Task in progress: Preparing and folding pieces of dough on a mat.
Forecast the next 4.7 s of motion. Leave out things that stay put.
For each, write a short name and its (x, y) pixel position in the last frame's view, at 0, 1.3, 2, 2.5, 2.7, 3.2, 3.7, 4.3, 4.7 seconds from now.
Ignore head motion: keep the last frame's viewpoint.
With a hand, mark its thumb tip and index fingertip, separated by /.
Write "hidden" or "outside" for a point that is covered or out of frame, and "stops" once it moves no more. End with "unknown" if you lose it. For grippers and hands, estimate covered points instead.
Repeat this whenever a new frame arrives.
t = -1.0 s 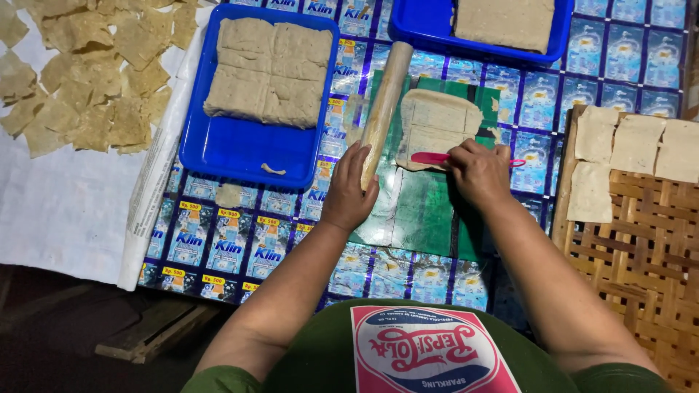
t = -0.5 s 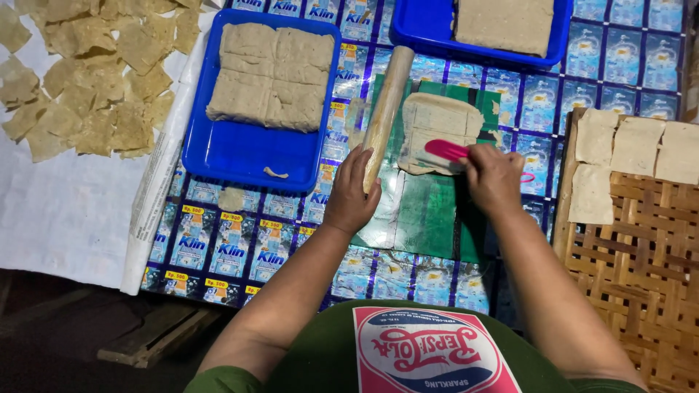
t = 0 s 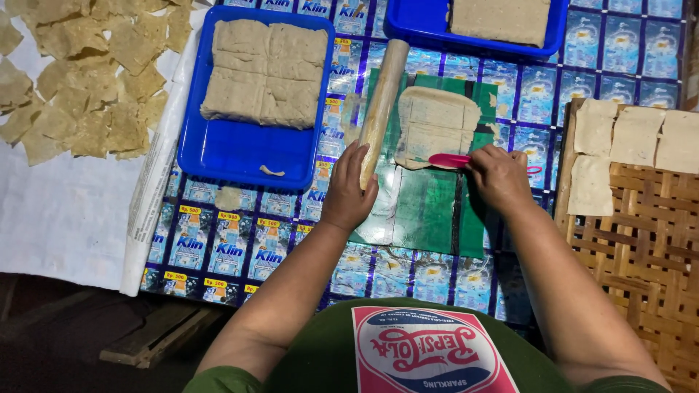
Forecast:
pink plastic spatula: (457, 162) (485, 154) (479, 154) (486, 136) (457, 159) (448, 160) (440, 174) (485, 146) (483, 147)
left hand: (374, 176)/(367, 147) (373, 178)/(366, 149) (373, 181)/(366, 152) (373, 180)/(366, 151) (373, 180)/(366, 150) (372, 180)/(366, 151) (373, 180)/(366, 151) (379, 169)/(379, 142) (426, 148)/(432, 140)
right hand: (472, 169)/(472, 165) (490, 164)/(482, 150) (483, 170)/(490, 172) (499, 152)/(505, 149) (479, 173)/(477, 165) (473, 171)/(467, 164) (464, 178)/(456, 174) (492, 157)/(498, 163) (487, 161)/(490, 167)

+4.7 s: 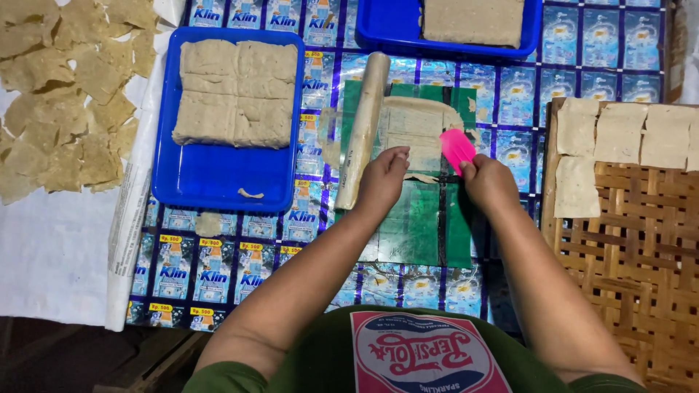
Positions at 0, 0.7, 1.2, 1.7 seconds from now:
pink plastic spatula: (461, 153) (465, 156) (475, 147) (475, 147)
left hand: (402, 159)/(408, 151) (392, 135)/(408, 142) (419, 172)/(408, 143) (397, 129)/(399, 130)
right hand: (465, 167)/(470, 172) (460, 174)/(475, 148) (417, 147)/(422, 147) (422, 150)/(424, 143)

